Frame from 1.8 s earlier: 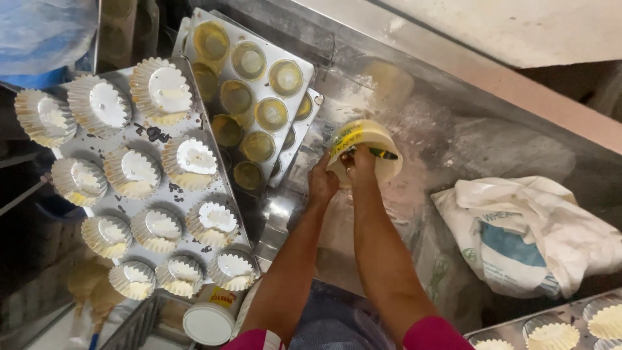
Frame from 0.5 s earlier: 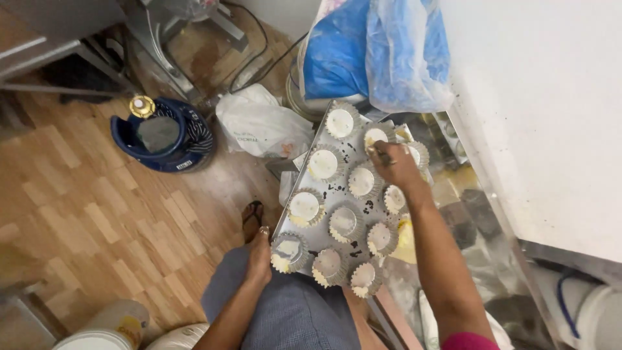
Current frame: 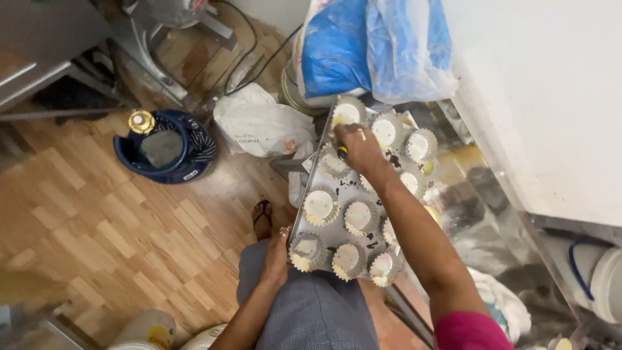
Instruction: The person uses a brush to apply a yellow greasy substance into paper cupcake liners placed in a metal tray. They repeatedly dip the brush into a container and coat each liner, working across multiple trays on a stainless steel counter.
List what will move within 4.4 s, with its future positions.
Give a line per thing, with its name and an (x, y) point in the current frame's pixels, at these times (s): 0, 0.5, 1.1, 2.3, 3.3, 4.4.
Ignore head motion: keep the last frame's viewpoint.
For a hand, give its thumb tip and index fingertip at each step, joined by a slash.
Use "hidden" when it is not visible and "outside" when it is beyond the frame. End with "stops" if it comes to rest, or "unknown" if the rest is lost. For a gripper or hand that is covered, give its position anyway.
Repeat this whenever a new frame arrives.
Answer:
green-handled brush: (341, 144) (393, 137) (345, 258) (317, 243) (336, 241) (322, 243)
left hand: (287, 226)/(293, 226) (287, 226)/(289, 225) (284, 258)/(287, 243) stops
right hand: (337, 144)/(338, 137) (380, 137)/(381, 136) (327, 253)/(328, 261) (299, 251)/(311, 249) (329, 233)/(326, 235) (316, 242)/(319, 239)

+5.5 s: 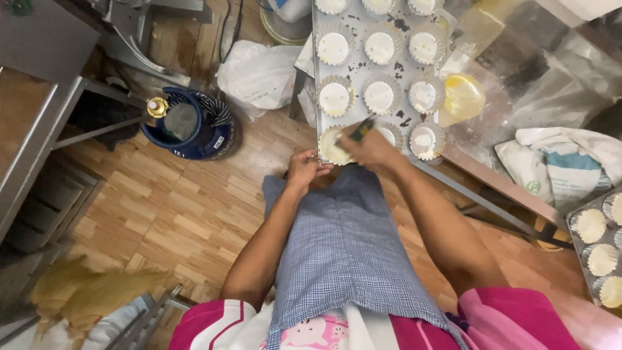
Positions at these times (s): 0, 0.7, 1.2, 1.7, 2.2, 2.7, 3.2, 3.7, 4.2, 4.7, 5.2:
green-handled brush: (356, 134) (399, 133) (402, 133) (392, 142) (394, 134) (396, 138) (413, 134) (411, 146) (425, 156) (427, 157) (425, 142)
metal tray of fluted cups: (379, 73) (379, 76) (380, 75) (379, 73) (385, 78) (384, 77) (387, 82) (386, 83) (392, 85) (385, 77) (380, 69)
left hand: (319, 163)/(322, 153) (317, 160)/(320, 147) (319, 161)/(321, 147) (317, 159)/(320, 146) (319, 159)/(321, 147) (319, 158)/(320, 144) (316, 160)/(314, 145) (312, 157)/(312, 142) (310, 150)/(313, 138) (305, 147)/(305, 132) (305, 150)/(299, 137)
right hand: (339, 141)/(346, 153) (380, 139)/(381, 146) (392, 137)/(394, 136) (385, 145)/(387, 146) (384, 144)/(396, 138) (376, 140)/(375, 139) (402, 128)/(401, 136) (396, 147)/(399, 150) (420, 161)/(428, 163) (408, 152)/(408, 152) (417, 139)/(420, 139)

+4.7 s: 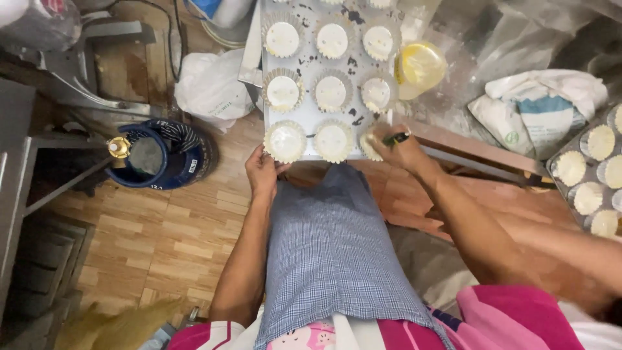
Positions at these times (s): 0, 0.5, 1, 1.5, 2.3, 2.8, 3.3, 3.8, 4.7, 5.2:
green-handled brush: (390, 141) (385, 126) (387, 122) (376, 124) (407, 110) (392, 119) (390, 118) (392, 131) (444, 58) (406, 75)
metal tray of fluted cups: (330, 68) (323, 60) (325, 57) (329, 57) (330, 57) (329, 56) (326, 57) (329, 57) (307, 68) (300, 79)
left hand: (268, 159)/(265, 143) (268, 161)/(261, 149) (342, 158)/(332, 147) (348, 149)/(336, 140) (351, 146)/(335, 137) (351, 144)/(333, 138) (348, 146)/(328, 141) (350, 145)/(330, 139) (339, 160)/(336, 160) (339, 165)/(338, 165)
right hand: (369, 141)/(371, 140) (376, 125)/(380, 124) (371, 121)/(370, 128) (380, 123)/(379, 118) (404, 98)/(398, 104) (375, 124)/(377, 127) (387, 128)/(384, 110) (377, 132)/(381, 135) (434, 52)/(435, 55) (400, 68)/(396, 73)

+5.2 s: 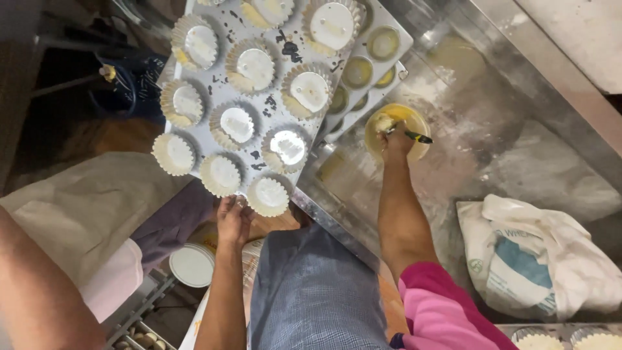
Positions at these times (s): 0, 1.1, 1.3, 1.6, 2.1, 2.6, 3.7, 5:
green-handled brush: (403, 132) (300, 211) (270, 204) (265, 201) (277, 203) (277, 188) (282, 153) (308, 140)
metal tray of fluted cups: (247, 95) (257, 87) (253, 89) (244, 96) (252, 92) (249, 95) (249, 97) (245, 97)
left hand: (243, 199)/(236, 201) (251, 191)/(248, 185) (246, 193)/(243, 188) (239, 198)/(237, 192) (248, 196)/(245, 189) (244, 197)/(242, 191) (240, 199)/(237, 186) (237, 198)/(229, 183)
right hand: (400, 121)/(394, 124) (280, 202)/(280, 201) (253, 201)/(261, 207) (250, 195)/(260, 192) (260, 195)/(266, 193) (258, 178)/(270, 181) (268, 163)/(277, 156) (291, 134)/(296, 135)

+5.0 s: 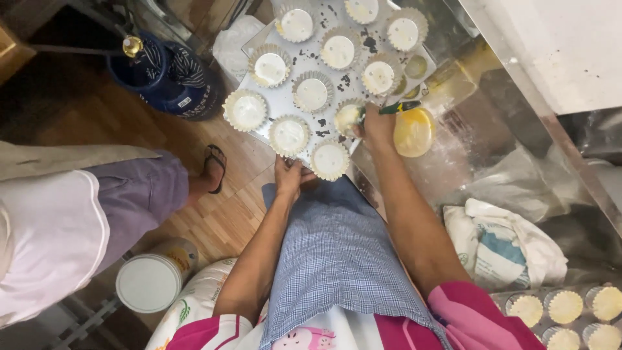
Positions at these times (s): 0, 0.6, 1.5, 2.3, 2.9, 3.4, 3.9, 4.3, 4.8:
green-handled brush: (379, 112) (368, 109) (359, 98) (376, 101) (386, 118) (447, 131) (408, 134) (408, 130) (401, 122)
left hand: (300, 160)/(288, 149) (299, 160)/(286, 149) (298, 160)/(289, 150) (300, 160)/(294, 155) (302, 161)/(291, 151) (350, 187)/(354, 183) (383, 135)/(373, 135) (382, 127)/(380, 131) (382, 136)/(377, 134)
right hand: (368, 104)/(366, 109) (349, 108)/(350, 116) (358, 115)/(368, 102) (359, 100)/(360, 113) (364, 125)/(379, 124) (439, 123)/(437, 128) (409, 124)/(406, 126) (408, 115)/(403, 118) (390, 115)/(388, 125)

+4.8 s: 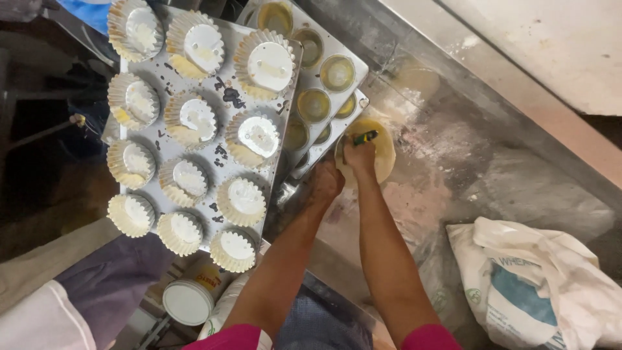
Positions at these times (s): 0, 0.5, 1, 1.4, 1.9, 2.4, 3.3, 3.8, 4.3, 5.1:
green-handled brush: (362, 139) (414, 188) (201, 176) (178, 156) (205, 165) (204, 164) (166, 201) (190, 163) (187, 182) (180, 155)
metal tray of fluted cups: (192, 144) (192, 144) (192, 144) (199, 151) (185, 163) (175, 170) (180, 166) (180, 162) (173, 169) (163, 170)
left hand: (334, 167)/(332, 162) (327, 218)/(333, 194) (185, 252)/(182, 235) (186, 230)/(177, 222) (170, 234)/(168, 234) (159, 241)/(159, 242) (164, 237)/(163, 238) (164, 234)/(163, 231) (156, 239)/(157, 236) (147, 238)/(147, 239)
right hand: (342, 136)/(347, 144) (406, 173)/(401, 179) (179, 179)/(195, 183) (174, 181)/(200, 164) (203, 172)/(208, 156) (198, 172)/(209, 155) (149, 201)/(167, 203) (178, 166)/(192, 168) (168, 174)/(183, 181) (171, 163)/(184, 167)

